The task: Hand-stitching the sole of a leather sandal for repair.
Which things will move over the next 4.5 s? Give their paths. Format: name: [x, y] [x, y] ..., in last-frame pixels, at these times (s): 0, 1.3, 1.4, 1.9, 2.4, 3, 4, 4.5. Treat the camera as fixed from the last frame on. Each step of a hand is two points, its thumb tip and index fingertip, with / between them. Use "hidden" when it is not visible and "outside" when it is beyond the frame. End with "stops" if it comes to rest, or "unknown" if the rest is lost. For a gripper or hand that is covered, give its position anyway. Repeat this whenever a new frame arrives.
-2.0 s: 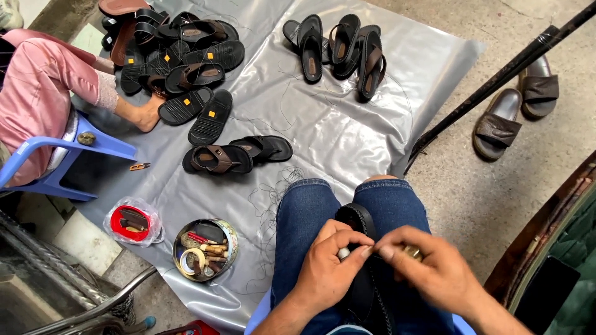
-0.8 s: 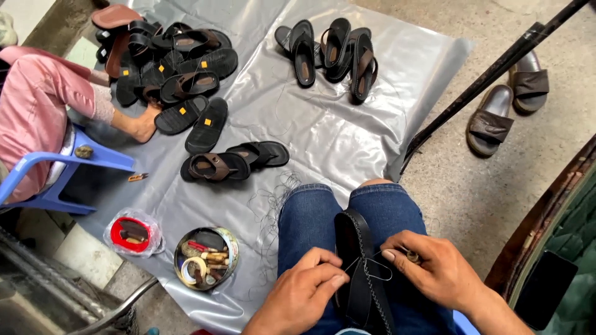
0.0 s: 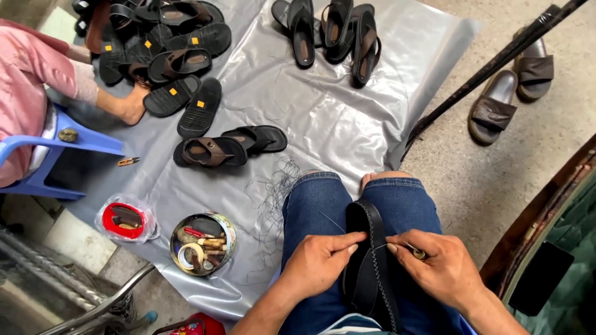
strand of stitching thread: [374, 248] [366, 256] [366, 257] [380, 252] [377, 253] [379, 251] [375, 247] [380, 245]
left hand: [352, 247]/[366, 235] [379, 262]/[372, 251] [379, 260]/[374, 253] [381, 256]/[380, 250] [378, 257]/[378, 250] [379, 256]/[377, 250] [366, 247]/[377, 240] [366, 249]/[386, 230]
right hand: [392, 248]/[389, 245] [411, 256]/[383, 244] [413, 256]/[382, 244] [409, 261]/[391, 239] [413, 260]/[384, 239] [407, 256]/[381, 238] [396, 259]/[381, 241] [421, 269]/[387, 242]

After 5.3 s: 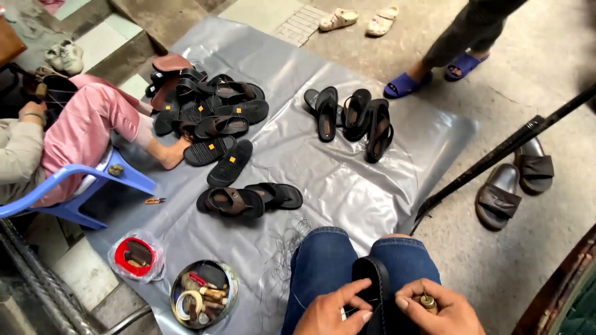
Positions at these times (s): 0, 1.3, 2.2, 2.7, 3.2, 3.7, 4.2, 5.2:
black leather thong sandal: [372, 302] [375, 323] [378, 325] [377, 327] [395, 305] [355, 299] [344, 277] [348, 282]
wooden-handled stitching awl: [427, 301] [521, 302] [415, 306] [414, 307] [428, 322] outside [392, 334] outside
strand of stitching thread: hidden [412, 295] [385, 305] [381, 301] hidden hidden hidden hidden
left hand: [367, 315]/[369, 280] [355, 303]/[363, 292] [371, 309]/[370, 297] [363, 300]/[372, 286] outside/[391, 305] outside/[351, 334] outside/[274, 322] [331, 330]/[322, 281]
right hand: [400, 298]/[401, 304] [519, 256]/[520, 257] [397, 305]/[395, 307] [396, 303]/[397, 305] [428, 253]/[423, 283] outside/[392, 301] outside/[358, 323] outside/[364, 297]

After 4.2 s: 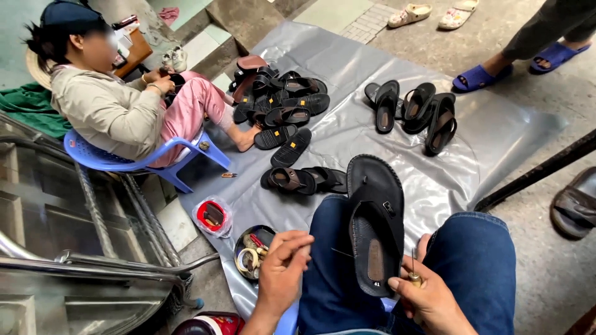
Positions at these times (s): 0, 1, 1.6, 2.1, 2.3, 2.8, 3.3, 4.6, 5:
black leather thong sandal: [375, 225] [378, 230] [385, 227] [393, 244] [393, 246] [416, 301] [399, 228] [382, 173] [382, 175]
wooden-handled stitching awl: [413, 278] [406, 291] [412, 293] [421, 311] [429, 311] [461, 281] [444, 288] hidden [401, 215]
left hand: [305, 248]/[312, 239] [357, 259]/[355, 224] [355, 261]/[347, 219] [361, 286]/[359, 239] [363, 291]/[364, 244] outside [377, 271]/[380, 235] [368, 212]/[359, 194] [368, 212]/[360, 193]
right hand: [388, 280]/[384, 267] [384, 293]/[393, 251] [389, 289]/[405, 247] [396, 309]/[409, 259] [404, 312]/[415, 262] [441, 279]/[427, 275] [418, 285]/[431, 249] [410, 83]/[404, 95] [408, 86]/[401, 98]

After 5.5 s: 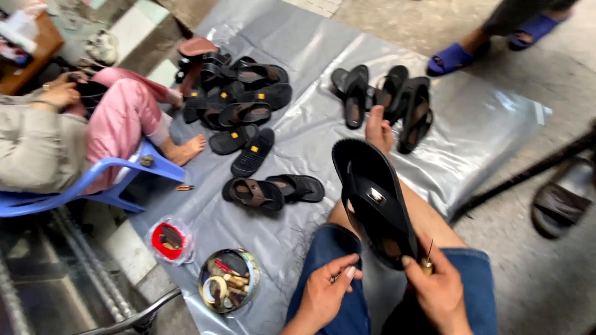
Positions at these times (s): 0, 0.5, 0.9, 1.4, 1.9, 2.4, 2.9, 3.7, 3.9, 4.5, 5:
black leather thong sandal: [375, 204] outside outside outside outside outside outside outside [390, 334] [387, 328] [386, 328]
wooden-handled stitching awl: [426, 265] outside [392, 261] [380, 249] [380, 245] [412, 311] hidden hidden hidden hidden hidden
strand of stitching thread: hidden hidden hidden [376, 328] [378, 328] [394, 323] [400, 323] [410, 323] [406, 320] [400, 315] [399, 314]
left hand: [351, 269]/[355, 257] outside outside/[381, 328] [363, 322]/[369, 318] outside/[384, 318] [396, 331]/[392, 318] [401, 330]/[398, 318] [411, 328]/[411, 318] [407, 326]/[406, 316] [400, 322]/[398, 312] [399, 320]/[397, 311]
right hand: [364, 127]/[373, 107] outside [390, 272]/[402, 274] [379, 255]/[392, 222] [377, 251]/[388, 226] outside/[408, 307] outside/[408, 315] outside/[423, 310] outside/[414, 310] [427, 330]/[407, 308] [421, 324]/[406, 305]

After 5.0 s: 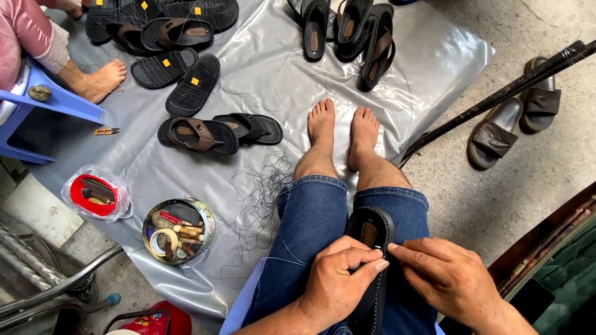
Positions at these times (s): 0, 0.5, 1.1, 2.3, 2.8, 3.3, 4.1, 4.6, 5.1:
black leather thong sandal: [370, 271] [365, 276] [367, 275] [365, 275] [360, 250] [376, 231] [390, 213] [379, 212] [364, 211]
tangle of loose dark thread: [265, 188] [265, 188] [265, 188] [265, 188] [265, 188] [265, 188] [237, 233] [229, 225] [227, 242]
strand of stitching thread: [383, 257] [374, 269] [386, 260] hidden hidden hidden hidden hidden hidden
left hand: [383, 262]/[381, 254] [350, 269]/[347, 270] [370, 266]/[381, 245] [379, 271]/[387, 233] [251, 225]/[254, 219] [237, 228]/[230, 222] [235, 240]/[239, 239] [215, 225]/[216, 218] [147, 220]/[155, 212]

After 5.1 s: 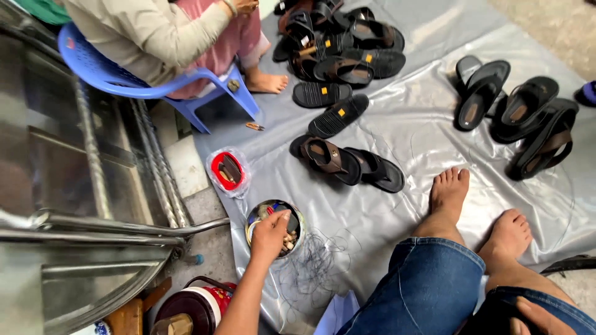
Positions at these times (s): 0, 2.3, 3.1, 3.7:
black leather thong sandal: [508, 315] outside stops
left hand: [286, 216]/[290, 211] outside outside [312, 282]/[315, 280]
right hand: [512, 316]/[519, 299] outside outside outside

